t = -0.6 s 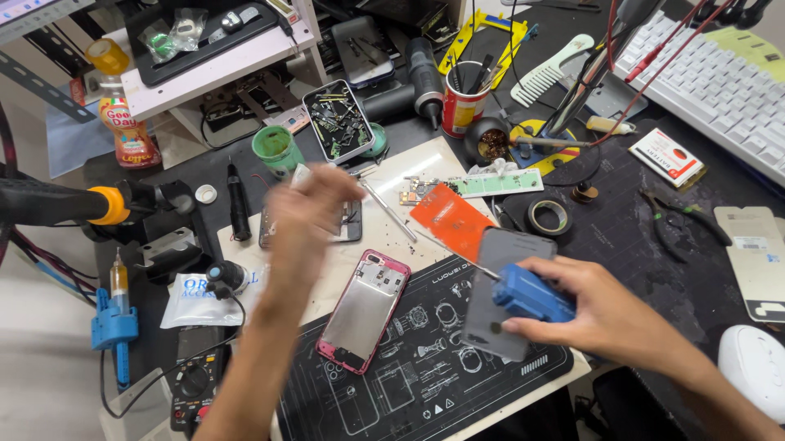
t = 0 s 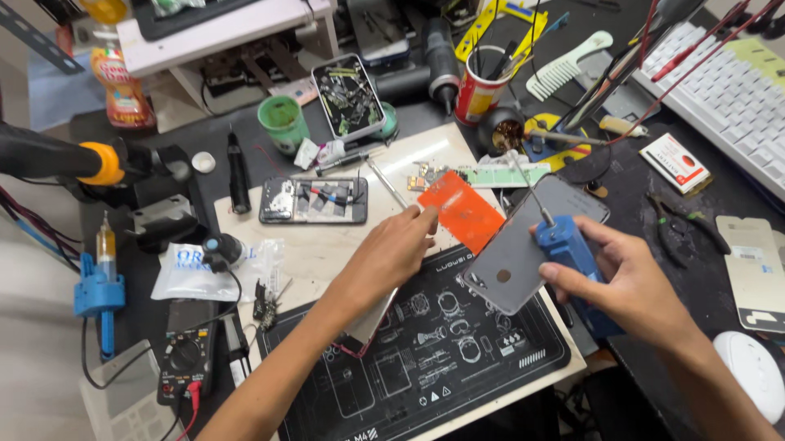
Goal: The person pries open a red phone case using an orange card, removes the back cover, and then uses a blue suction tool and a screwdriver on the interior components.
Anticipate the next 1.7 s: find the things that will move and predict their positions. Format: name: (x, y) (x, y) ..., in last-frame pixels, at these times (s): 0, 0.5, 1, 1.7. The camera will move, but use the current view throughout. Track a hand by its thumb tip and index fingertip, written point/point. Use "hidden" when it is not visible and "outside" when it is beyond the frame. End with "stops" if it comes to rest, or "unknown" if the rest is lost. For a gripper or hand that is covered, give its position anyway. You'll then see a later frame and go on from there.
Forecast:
gray phone back cover: (530, 245) (511, 254) (416, 186) (408, 202)
blue rotary tool with metal tip: (574, 267) (561, 269) (543, 274) (516, 295)
left hand: (431, 240)/(429, 232) (495, 254)/(503, 246) (420, 177)/(454, 174) (389, 163)/(453, 183)
right hand: (543, 275)/(535, 239) (540, 283)/(522, 245) (517, 309)/(510, 249) (505, 321)/(492, 261)

